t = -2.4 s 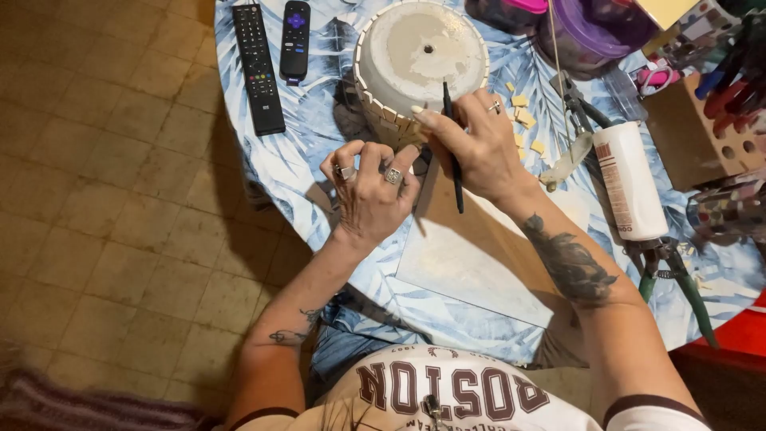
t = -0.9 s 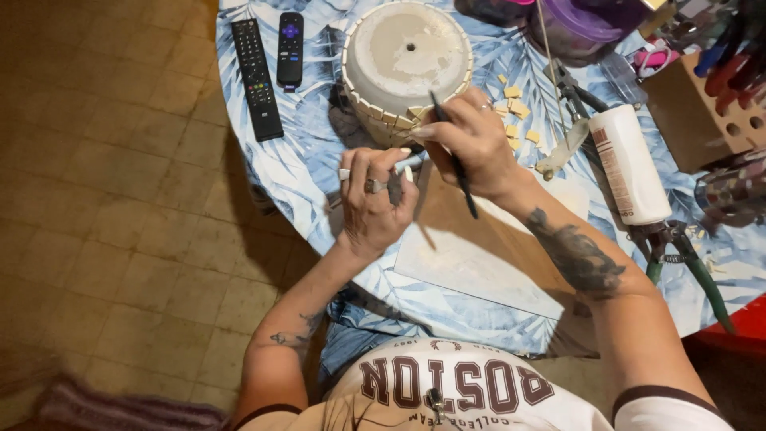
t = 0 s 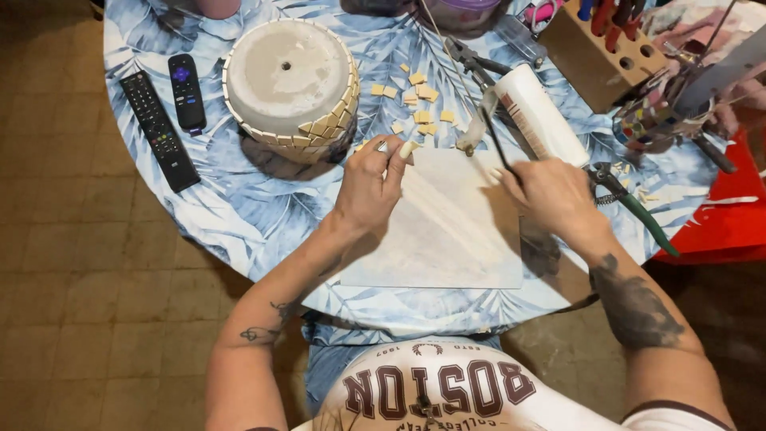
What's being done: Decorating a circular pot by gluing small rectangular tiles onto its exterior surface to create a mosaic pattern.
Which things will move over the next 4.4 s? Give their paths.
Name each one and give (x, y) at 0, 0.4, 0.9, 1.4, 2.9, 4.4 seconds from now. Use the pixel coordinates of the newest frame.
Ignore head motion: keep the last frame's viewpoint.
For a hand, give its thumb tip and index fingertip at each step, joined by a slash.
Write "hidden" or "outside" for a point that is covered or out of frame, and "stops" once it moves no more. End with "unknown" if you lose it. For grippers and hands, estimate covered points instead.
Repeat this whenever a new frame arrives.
black pen: (496, 141) (524, 178) stops
green-handled tile nippers: (620, 198) (596, 204) (621, 200) (620, 212) (480, 181) (475, 185)
small yellow tile piece: (413, 145) (410, 145) (403, 153) (410, 159) (426, 180) (421, 184)
left hand: (407, 145)/(409, 162) (399, 149)/(398, 179) (394, 153)/(377, 179) (403, 156)/(385, 184) (417, 176)/(423, 193) (411, 176)/(421, 192)
right hand: (498, 173)/(521, 192) (567, 187)/(603, 183) (601, 223)/(650, 209) (581, 240)/(596, 196) (505, 193)/(491, 170) (495, 196)/(489, 180)

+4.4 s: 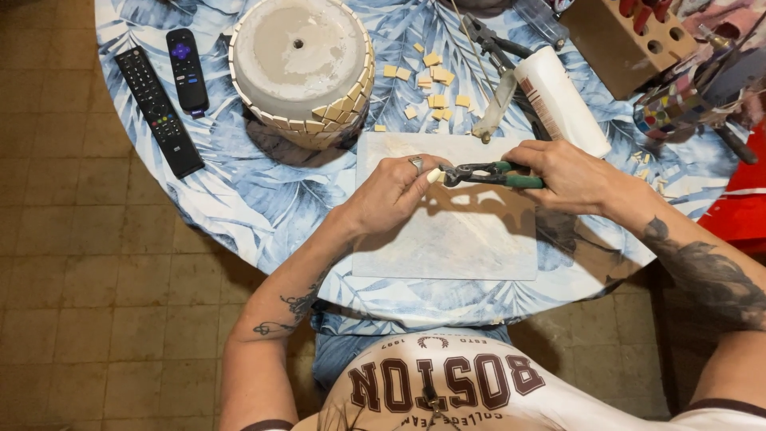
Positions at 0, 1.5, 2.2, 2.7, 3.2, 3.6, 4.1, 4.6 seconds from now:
green-handled tile nippers: (488, 175) (485, 172) (488, 172) (467, 160) (469, 164) (502, 171) (487, 179) (486, 179)
small yellow tile piece: (440, 176) (439, 173) (443, 173) (456, 178) (451, 179) (442, 171) stops
left hand: (431, 167)/(440, 183) (432, 168)/(432, 189) (436, 168)/(438, 187) (454, 178)/(464, 187) (446, 185)/(445, 200) (436, 164)/(437, 188) (434, 161)/(433, 185) (435, 163)/(431, 184)
right hand: (513, 188)/(507, 171) (506, 185)/(512, 175) (510, 182)/(510, 169) (452, 187)/(467, 153) (456, 188)/(465, 155) (524, 193)/(513, 171) (513, 198)/(501, 171) (507, 199)/(496, 169)

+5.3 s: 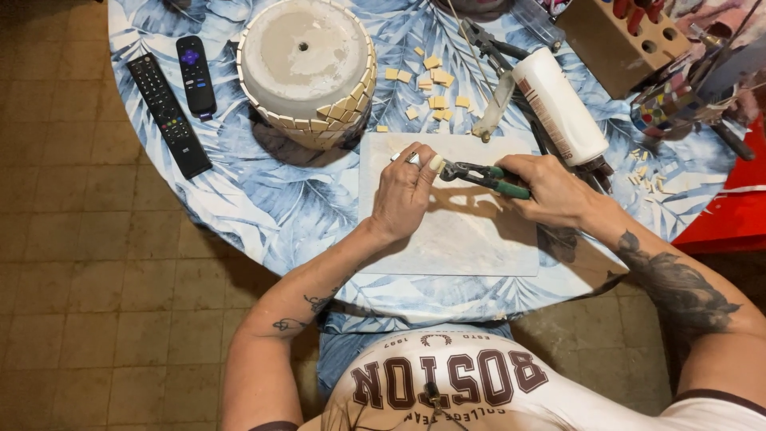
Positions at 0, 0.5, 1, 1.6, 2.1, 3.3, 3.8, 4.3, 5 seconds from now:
green-handled tile nippers: (482, 176) (481, 176) (482, 175) (483, 174) (482, 175) (481, 177) (482, 178) (481, 178) (614, 127)
right hand: (505, 196)/(495, 177) (502, 195)/(495, 179) (505, 192)/(494, 166) (506, 193)/(494, 167) (504, 196)/(494, 177) (499, 195)/(493, 171) (498, 197)/(494, 177) (503, 196)/(495, 177) (596, 149)/(617, 143)

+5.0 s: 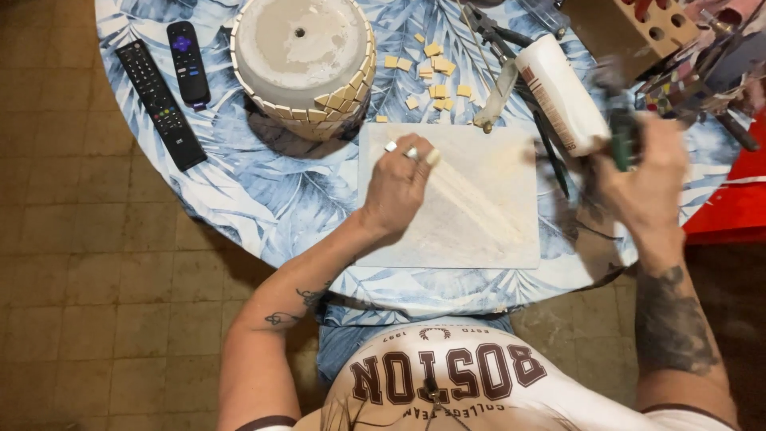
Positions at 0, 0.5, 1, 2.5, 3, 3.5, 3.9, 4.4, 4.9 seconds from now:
green-handled tile nippers: (620, 117) (652, 157) (658, 165) stops
grey sandpaper sheet: (449, 196) (449, 196) (449, 196) (466, 184) (457, 186) (468, 199) (451, 193) stops
glass cutter with translucent handle: (497, 95) (497, 95) (509, 80) (527, 90) stops
small yellow tile piece: (436, 158) hidden hidden hidden hidden hidden (445, 183) (465, 184) (464, 184)
left hand: (433, 152)/(424, 172) (392, 189)/(386, 226) (392, 209)/(377, 240) (347, 197)/(358, 180) (399, 207)/(389, 231) (399, 208)/(394, 230) (439, 174)/(444, 195) (462, 185)/(476, 198) (453, 193)/(463, 174)
right hand: (601, 140)/(622, 133) (630, 170)/(683, 164) (486, 130)/(485, 124) (560, 192)/(560, 182) (542, 198)/(549, 178) (556, 209)/(560, 189) (563, 182)/(571, 176) (474, 186)/(467, 178) (471, 182)/(460, 183)

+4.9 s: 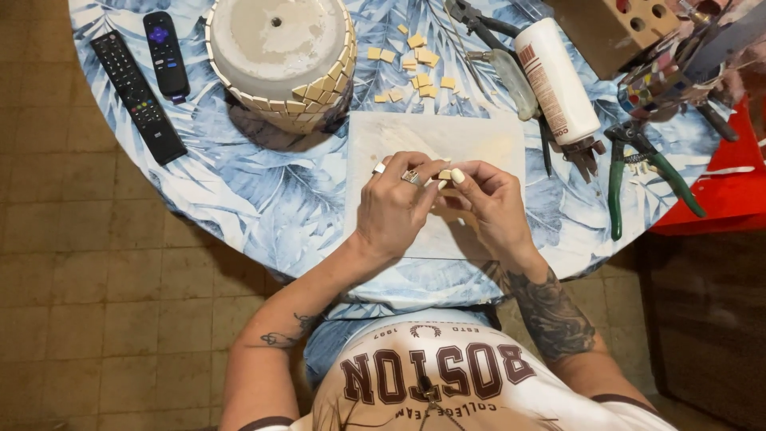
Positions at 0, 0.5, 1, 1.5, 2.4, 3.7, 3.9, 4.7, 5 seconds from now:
left hand: (435, 184)/(444, 165) (441, 190)/(438, 169) (435, 187)/(437, 176) (456, 264)/(453, 234) (450, 271)/(453, 236) (448, 277)/(454, 236) stops
right hand: (452, 173)/(442, 174) (447, 172)/(436, 185) (431, 181)/(422, 196) (438, 169)/(444, 173) (439, 178)/(452, 183) (432, 171)/(444, 174) (496, 217)/(505, 224) (449, 187)/(460, 191) (420, 163)/(430, 167)

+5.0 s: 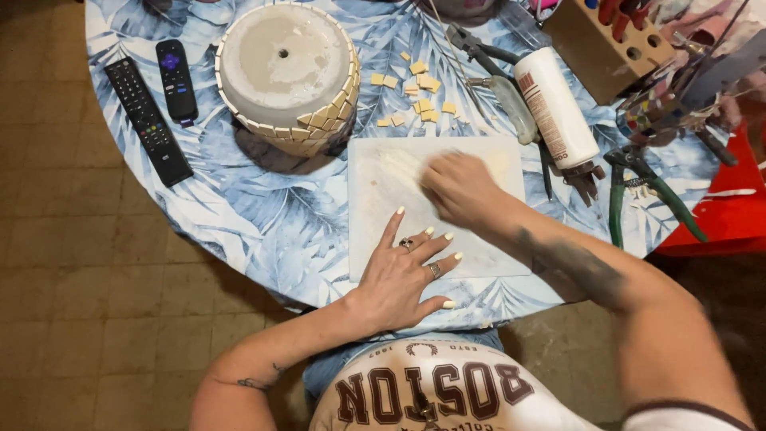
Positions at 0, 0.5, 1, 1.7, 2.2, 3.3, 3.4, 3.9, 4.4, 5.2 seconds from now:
left hand: (451, 302)/(456, 259) (455, 303)/(458, 260) (455, 303)/(459, 259) (457, 305)/(459, 259) (459, 310)/(457, 260) (457, 224)/(467, 209) (459, 228)/(460, 209) (436, 267)/(438, 238) stops
right hand: (422, 186)/(432, 190) (383, 153)/(395, 160) (497, 215)/(497, 229) (493, 245)/(504, 251) (411, 177)/(420, 178) (467, 211)/(457, 230) (463, 212)/(459, 235) (483, 243)/(493, 244) (460, 221)/(469, 217) (490, 250)/(497, 253)

